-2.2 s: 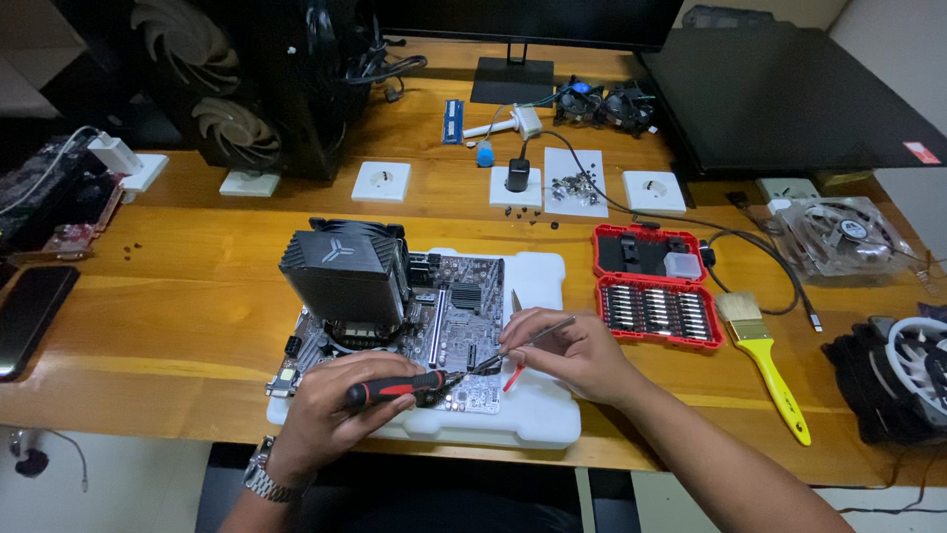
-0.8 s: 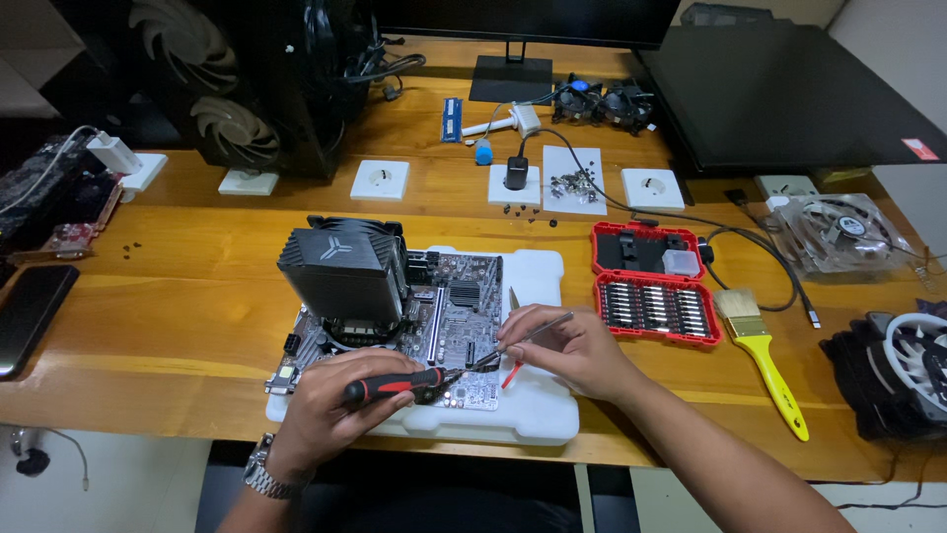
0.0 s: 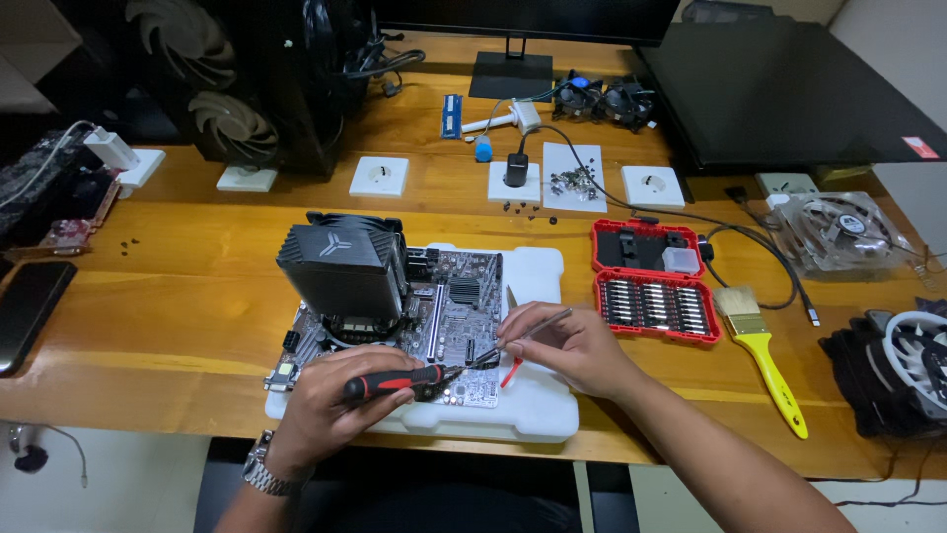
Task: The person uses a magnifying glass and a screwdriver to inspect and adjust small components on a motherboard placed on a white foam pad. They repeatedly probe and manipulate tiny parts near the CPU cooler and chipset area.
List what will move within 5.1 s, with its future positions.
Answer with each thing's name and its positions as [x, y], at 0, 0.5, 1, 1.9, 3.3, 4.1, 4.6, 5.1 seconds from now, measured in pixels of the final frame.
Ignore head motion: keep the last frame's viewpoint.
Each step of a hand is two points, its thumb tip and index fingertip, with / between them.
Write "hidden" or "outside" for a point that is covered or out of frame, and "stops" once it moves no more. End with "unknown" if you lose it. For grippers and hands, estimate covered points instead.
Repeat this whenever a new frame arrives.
thin metal probe tool: [522, 336] [533, 320] [524, 335] [522, 334] [520, 335] [521, 335] [569, 285] [573, 275]
right hand: [511, 347]/[504, 345] [522, 329]/[517, 327] [509, 346]/[504, 343] [508, 346]/[503, 342] [508, 348]/[500, 344] [510, 346]/[501, 342] [570, 278]/[550, 286] [587, 281]/[561, 244]

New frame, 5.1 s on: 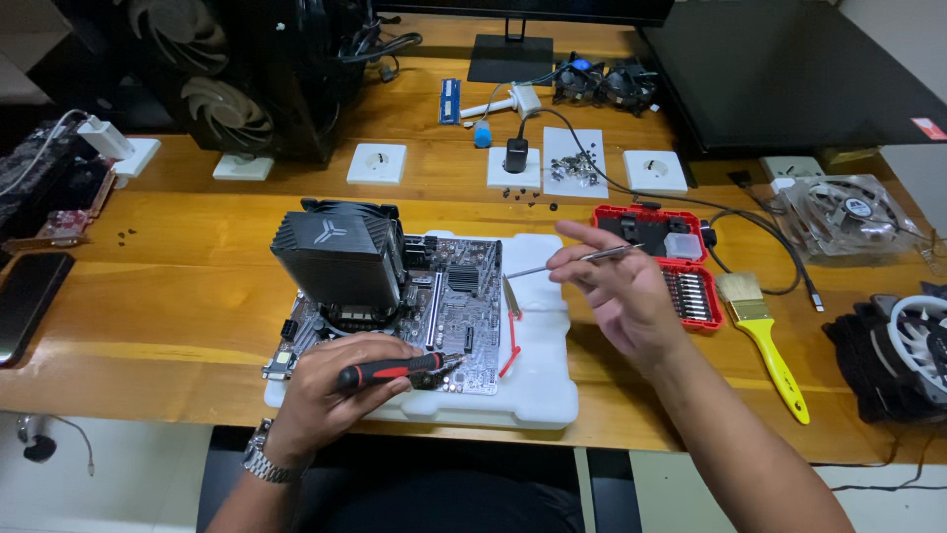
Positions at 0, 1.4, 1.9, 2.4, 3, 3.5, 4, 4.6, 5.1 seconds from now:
red and black screwdriver: [400, 367] [665, 243] [709, 250] [572, 229] [547, 252] [555, 240] [573, 224] [586, 260] [609, 258]
thin metal probe tool: [574, 261] [608, 306] [562, 307] [337, 322] [402, 490] [371, 441] [338, 365] [315, 359] [349, 374]
left hand: [409, 384]/[408, 361] [559, 315]/[561, 296] [508, 311]/[518, 313] [361, 325]/[367, 350] [415, 460]/[409, 497] [357, 422]/[384, 444] [316, 356]/[353, 366] [292, 354]/[331, 359] [340, 384]/[365, 371]
right hand: [588, 266]/[562, 229] [608, 277]/[595, 332] [647, 250]/[614, 294] [567, 263]/[540, 276] [553, 282]/[559, 320] [562, 272]/[556, 305] [589, 257]/[582, 205] [619, 235]/[605, 224] [643, 241]/[612, 210]

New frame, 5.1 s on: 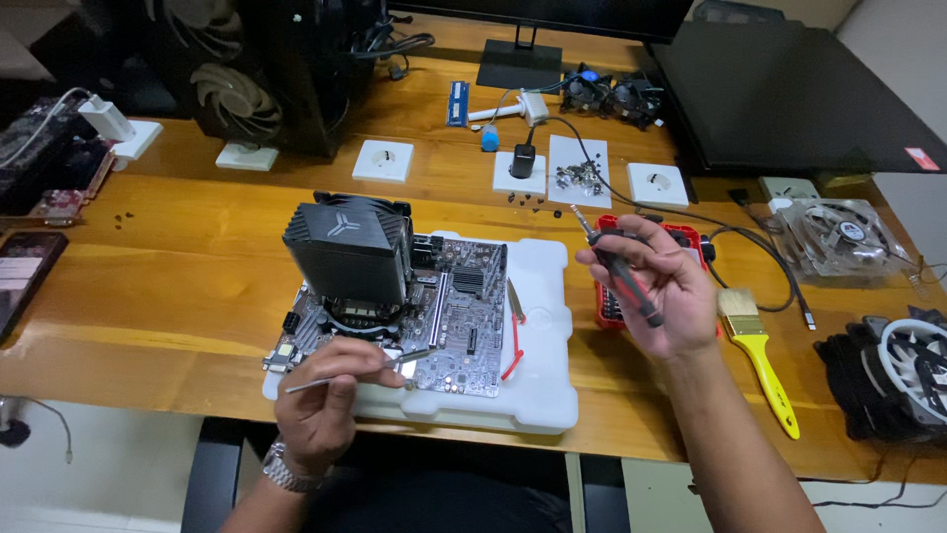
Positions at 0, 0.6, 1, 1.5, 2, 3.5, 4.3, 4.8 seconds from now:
red and black screwdriver: [617, 268] [592, 264] [582, 281] [549, 299] [537, 308] [551, 301] [550, 302] [543, 300]
thin metal probe tool: [357, 372] [402, 378] [409, 377] [403, 382] [406, 383] [352, 370] [390, 409] [401, 401]
left hand: [348, 381]/[373, 369] [402, 389]/[421, 373] [413, 390]/[428, 372] [400, 390]/[419, 378] [414, 387]/[425, 380] [389, 372]/[410, 379] [445, 388]/[445, 374] [443, 380]/[443, 383]
right hand: [652, 253]/[622, 221] [599, 268]/[584, 254] [590, 270]/[575, 270] [559, 296]/[545, 290] [551, 306]/[531, 299] [557, 296]/[544, 294] [556, 298]/[542, 295] [549, 298]/[541, 284]

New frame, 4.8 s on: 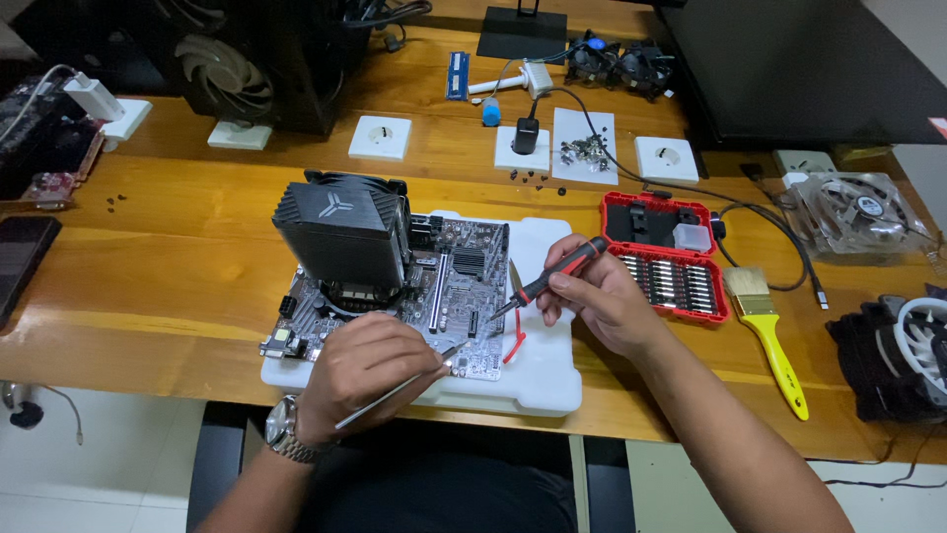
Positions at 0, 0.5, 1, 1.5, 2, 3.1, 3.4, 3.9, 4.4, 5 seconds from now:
red and black screwdriver: [546, 281] [543, 283] [542, 287] [530, 304] stops
thin metal probe tool: [400, 386] [421, 390] stops
right hand: [552, 279]/[544, 265] [551, 280]/[544, 265] [558, 273]/[539, 268] [541, 297]/[524, 286] [536, 304]/[516, 293] stops

